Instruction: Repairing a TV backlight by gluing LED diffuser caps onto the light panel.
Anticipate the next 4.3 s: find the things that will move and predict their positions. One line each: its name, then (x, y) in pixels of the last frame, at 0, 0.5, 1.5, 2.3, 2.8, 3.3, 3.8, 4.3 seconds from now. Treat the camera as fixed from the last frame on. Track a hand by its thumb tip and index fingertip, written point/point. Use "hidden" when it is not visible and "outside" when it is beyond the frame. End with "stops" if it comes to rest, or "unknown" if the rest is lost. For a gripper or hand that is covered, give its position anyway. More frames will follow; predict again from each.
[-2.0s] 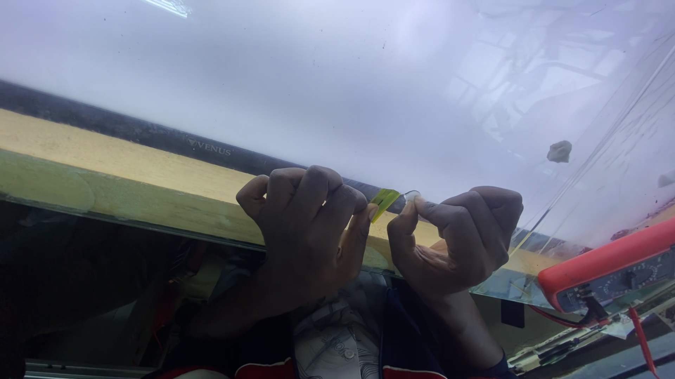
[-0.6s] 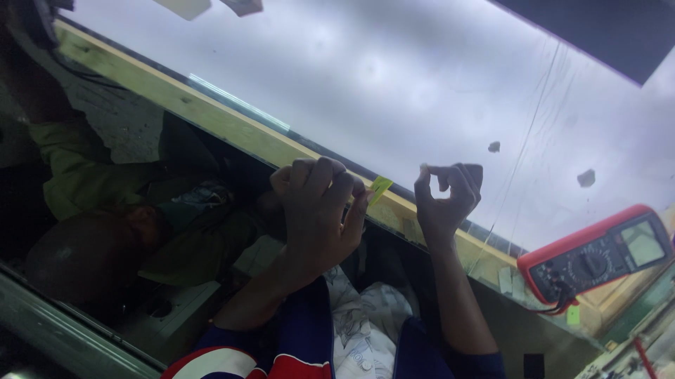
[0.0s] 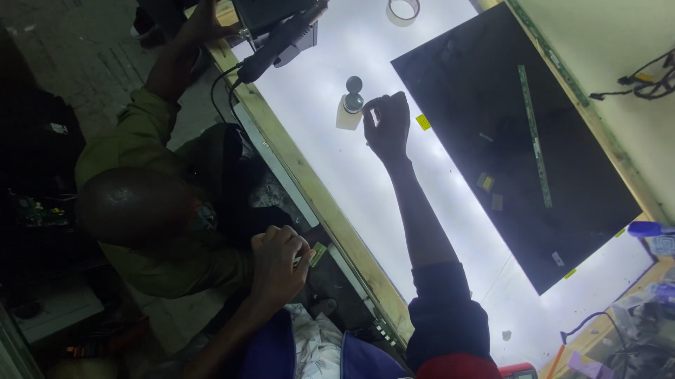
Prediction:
yellow flexible film strip: (316, 254) (288, 230) (347, 260) (393, 319) (321, 308) (267, 314) hidden hidden
small white cotton wad: (364, 109) (366, 141) (375, 259) (409, 344) (421, 309) (439, 290) (450, 308) (489, 304)
left hand: (312, 248)/(304, 257) (285, 229)/(276, 237) (340, 255)/(327, 262) (381, 304)/(373, 313) (318, 291)/(304, 299) (256, 324)/(244, 306) (207, 273)/(200, 283) (243, 277)/(239, 279)
right hand: (366, 111)/(369, 113) (358, 95)/(367, 100) (375, 263)/(377, 257) (413, 346)/(411, 337) (422, 308)/(424, 310) (443, 289)/(442, 292) (451, 307)/(446, 308) (488, 307)/(493, 306)

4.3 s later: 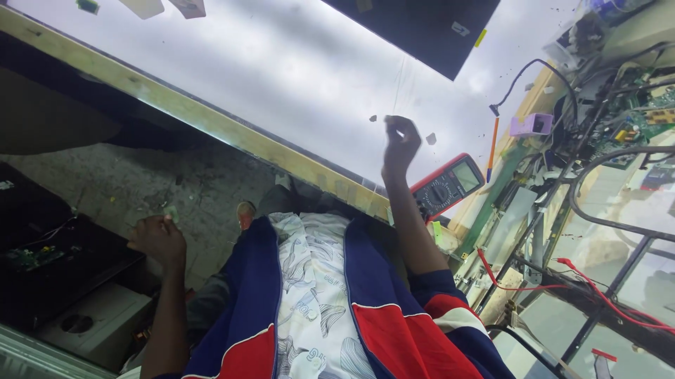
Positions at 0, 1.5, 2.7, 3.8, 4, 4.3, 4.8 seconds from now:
yellow flexible film strip: hidden (134, 112) (210, 102) (244, 91) (256, 100) (262, 107) (265, 126)
small white cotton wad: (387, 119) (295, 87) (304, 91) hidden hidden hidden (338, 117)
small flat gray scrap: (431, 138) (431, 138) (431, 138) (431, 138) (426, 130) (392, 119) (324, 97)
left hand: (171, 219)/(167, 222) (127, 109)/(124, 123) (202, 96)/(196, 109) (237, 86)/(231, 98) (250, 94)/(243, 106) (257, 102)/(250, 112) (263, 124)/(255, 132)
right hand: (389, 123)/(390, 119) (299, 92)/(298, 93) (303, 86)/(306, 92) (311, 95)/(311, 98) (419, 116)/(417, 118) (351, 116)/(350, 118) (342, 115)/(338, 114)

